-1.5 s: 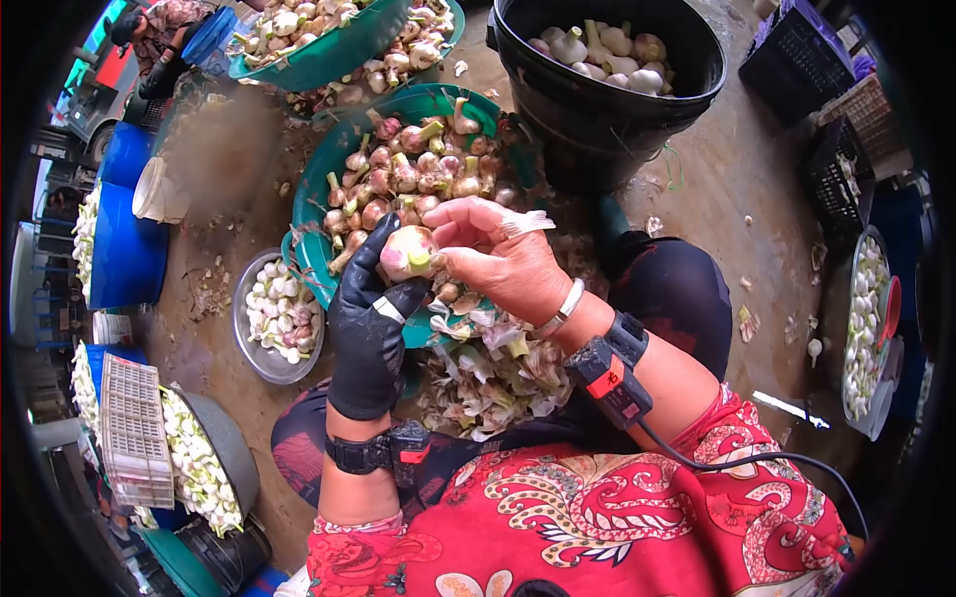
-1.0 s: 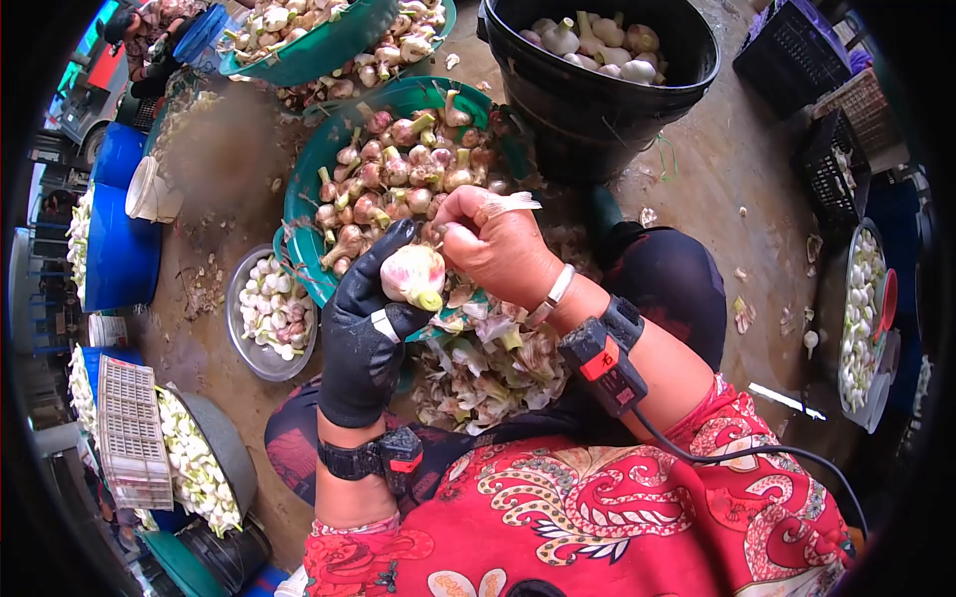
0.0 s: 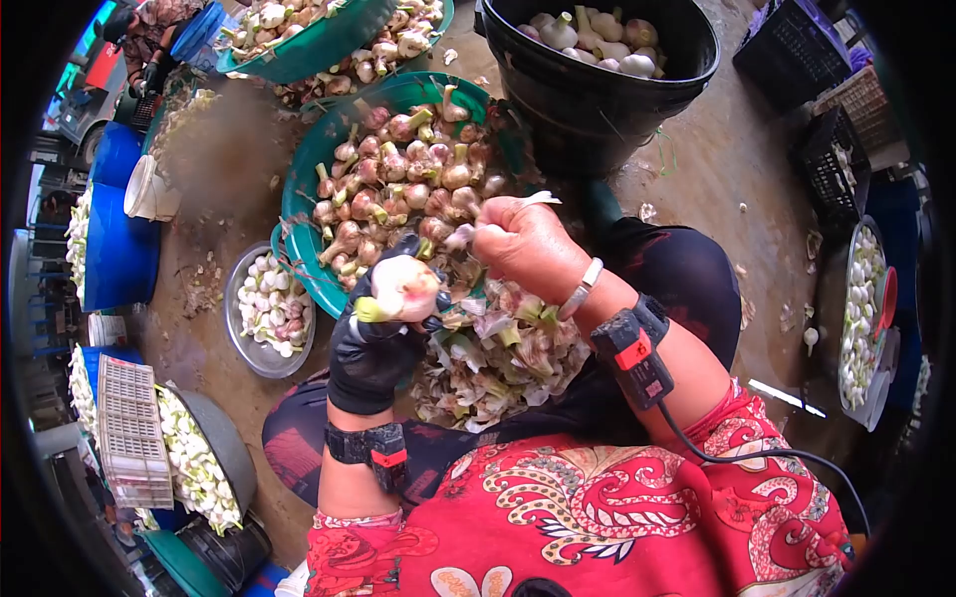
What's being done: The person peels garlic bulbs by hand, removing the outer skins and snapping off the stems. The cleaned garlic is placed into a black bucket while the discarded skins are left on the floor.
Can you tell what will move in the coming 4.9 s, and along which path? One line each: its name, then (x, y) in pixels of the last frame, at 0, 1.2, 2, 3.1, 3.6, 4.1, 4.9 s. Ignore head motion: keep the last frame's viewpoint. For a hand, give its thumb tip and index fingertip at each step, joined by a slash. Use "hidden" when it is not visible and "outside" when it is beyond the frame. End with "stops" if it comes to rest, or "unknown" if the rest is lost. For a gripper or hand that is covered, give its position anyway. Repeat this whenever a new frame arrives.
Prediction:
white and pink garlic bulb: (403, 288) (402, 263) (419, 273) (416, 271) (445, 290) (436, 218) hidden
left hand: (379, 317)/(403, 249) (426, 292)/(392, 226) (427, 311)/(423, 240) (420, 298)/(411, 236) (455, 311)/(425, 230) (416, 222)/(420, 181) (498, 298)/(497, 285)
right hand: (475, 235)/(486, 246) (435, 257)/(442, 271) (470, 251)/(480, 257) (459, 254)/(455, 252) (475, 269)/(466, 266) (498, 335)/(491, 330) (492, 252)/(488, 227)

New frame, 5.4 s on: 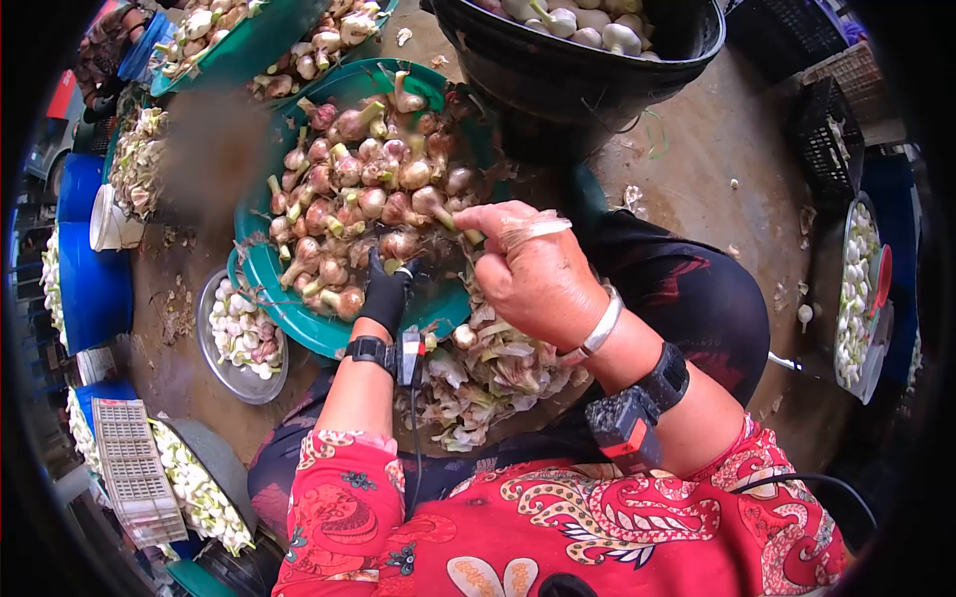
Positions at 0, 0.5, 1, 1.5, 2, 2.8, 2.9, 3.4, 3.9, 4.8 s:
large brownish garlic bulb: (397, 245) (441, 253) (429, 387) (442, 398) (434, 397) (442, 411) (418, 431) (327, 349) (405, 365) outside
left hand: (415, 265)/(383, 246) (425, 287)/(434, 266) (359, 340)/(370, 309) (367, 329)/(374, 306) (361, 350)/(371, 327) (362, 371)/(339, 300) (372, 366)/(346, 305) (295, 331)/(312, 318) (389, 328)/(366, 302) (209, 190)/(244, 128)
right hand: (488, 252)/(468, 225) (441, 284)/(439, 208) (415, 352)/(404, 256) (405, 343)/(405, 305) (397, 341)/(382, 241) (408, 363)/(390, 274) (401, 387)/(384, 247) (445, 256)/(403, 225) (409, 297)/(433, 293) (469, 292)/(471, 299)

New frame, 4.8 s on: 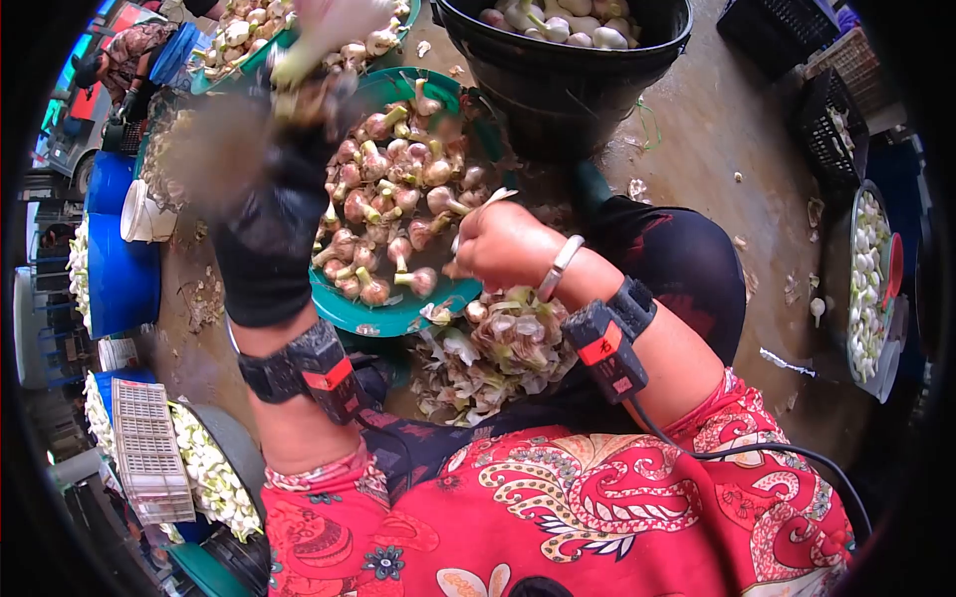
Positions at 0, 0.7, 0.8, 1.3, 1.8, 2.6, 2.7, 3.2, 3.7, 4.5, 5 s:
pink garlic bulb with long stem: (423, 281) (423, 281) (423, 281) (427, 273) (429, 243) (425, 235) (430, 236) (417, 232) (423, 225) (424, 243) (413, 259)
left hand: (275, 136)/(300, 102) (511, 357)/(506, 307) (505, 375)/(502, 335) (424, 285)/(420, 261) (394, 263)/(400, 240) (395, 257)/(409, 243) (396, 263)/(406, 248) (390, 254)/(404, 238) (398, 269)/(404, 246) (373, 257)/(370, 217) (371, 273)/(377, 255)
right hand: (468, 244)/(471, 252) (486, 175)/(483, 171) (484, 179)/(482, 175) (470, 192)/(471, 188) (424, 253)/(413, 213) (414, 283)/(410, 204) (417, 265)/(413, 211) (399, 257)/(407, 202) (405, 250)/(405, 195) (434, 233)/(398, 224) (452, 229)/(441, 213)

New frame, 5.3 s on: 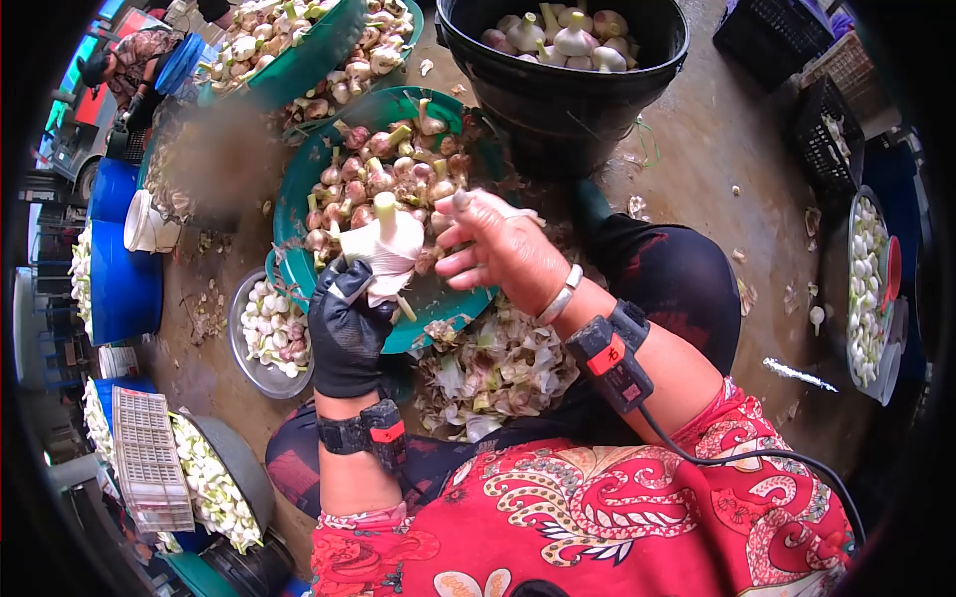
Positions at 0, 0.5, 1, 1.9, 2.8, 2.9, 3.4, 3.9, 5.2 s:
pink garlic bulb with long stem: (388, 248) (474, 273) (445, 249) (431, 254) (458, 175) (461, 176) (442, 101) hidden hidden
purple-streaked garlic bulb: hidden hidden hidden hidden hidden hidden (457, 244) hidden (430, 250)
small knife: (403, 306) hidden hidden hidden hidden hidden hidden hidden (402, 278)
left hand: (391, 292)/(376, 265) (401, 298)/(407, 284) (436, 283)/(408, 230) (443, 279)/(428, 253) (442, 195)/(437, 161) (455, 199)/(441, 167) (410, 131)/(418, 96) (442, 252)/(439, 230) (382, 260)/(401, 252)
right hand: (450, 213)/(441, 212) (477, 240)/(442, 249) (443, 261)/(428, 212) (465, 237)/(472, 242) (480, 192)/(489, 194) (492, 186)/(492, 189) (514, 210)/(514, 215) (515, 201)/(523, 203) (416, 275)/(413, 221)

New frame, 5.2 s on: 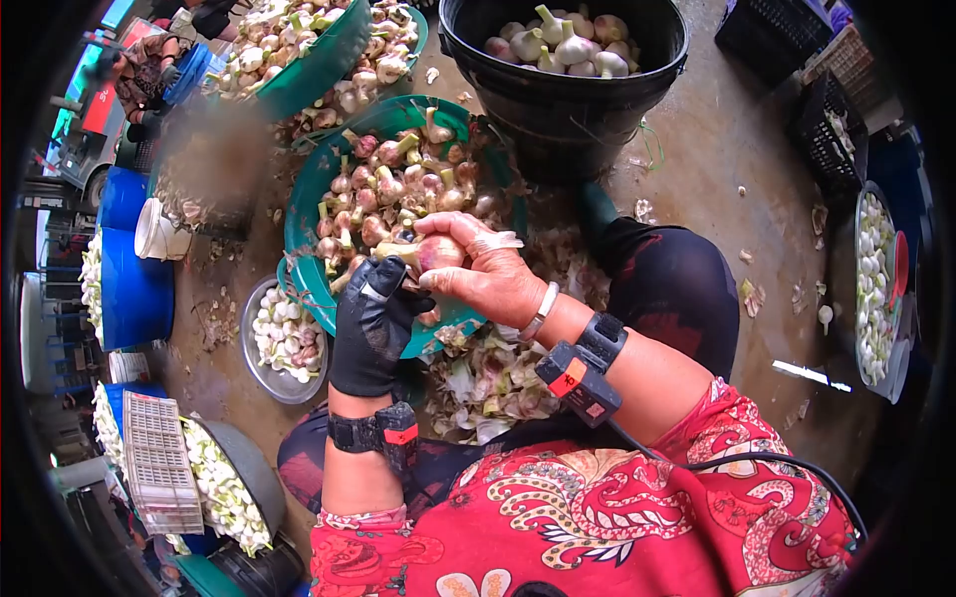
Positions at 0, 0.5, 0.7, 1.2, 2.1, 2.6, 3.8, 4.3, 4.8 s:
purple-streaked garlic bulb: (438, 257) (452, 289) (446, 263) (443, 263) (442, 277) (435, 293) (431, 262) (439, 250) (448, 258)
left hand: (392, 266)/(410, 259) (411, 295)/(418, 277) (415, 284)/(418, 260) (413, 279)/(418, 262) (383, 283)/(393, 265) (390, 291)/(379, 257) (393, 276)/(387, 254) (397, 258)/(394, 241) (394, 252)/(402, 229)
right hand: (424, 281)/(421, 228) (444, 261)/(457, 277) (443, 236)/(449, 260) (448, 239)/(438, 253) (436, 294)/(424, 257) (462, 295)/(415, 281) (505, 284)/(510, 275) (465, 248)/(474, 245) (465, 234)/(460, 223)

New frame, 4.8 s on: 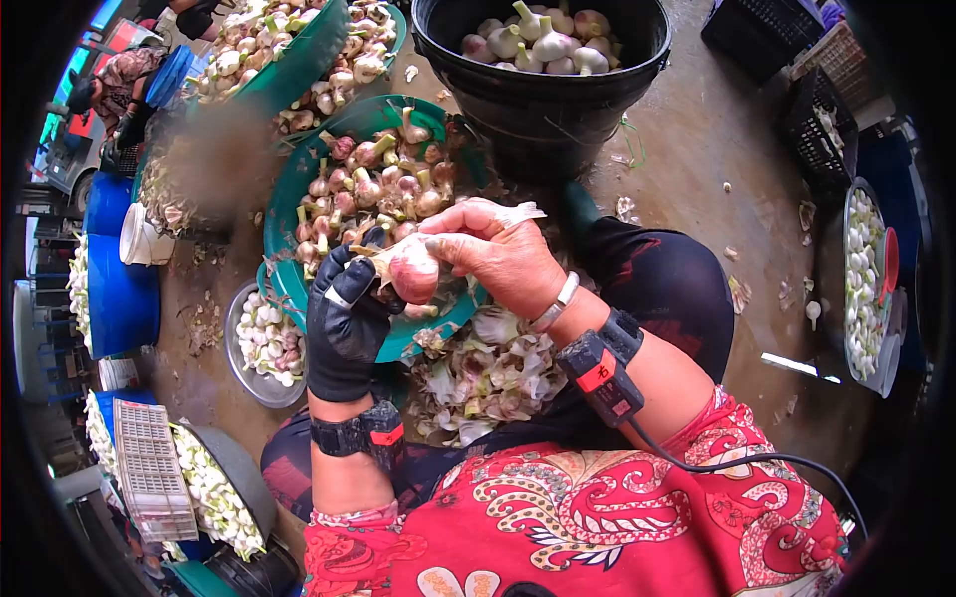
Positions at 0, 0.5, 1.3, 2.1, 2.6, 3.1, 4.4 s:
purple-streaked garlic bulb: (414, 269) (387, 252) (421, 253) (421, 222) (429, 232) hidden hidden
pinkish garlic bulb: (420, 310) (420, 310) (420, 310) (420, 310) (420, 310) (420, 310) (343, 301)
left hand: (358, 264)/(367, 239) (360, 261)/(359, 235) (383, 233)/(391, 224) (380, 225)/(382, 212) (393, 251)/(389, 225) (336, 125)/(351, 90) (312, 303)/(331, 300)
right hand: (430, 244)/(425, 233) (472, 272)/(457, 272) (461, 224)/(461, 196) (446, 222)/(456, 223) (473, 217)/(474, 224) (469, 214)/(469, 221) (337, 326)/(328, 259)

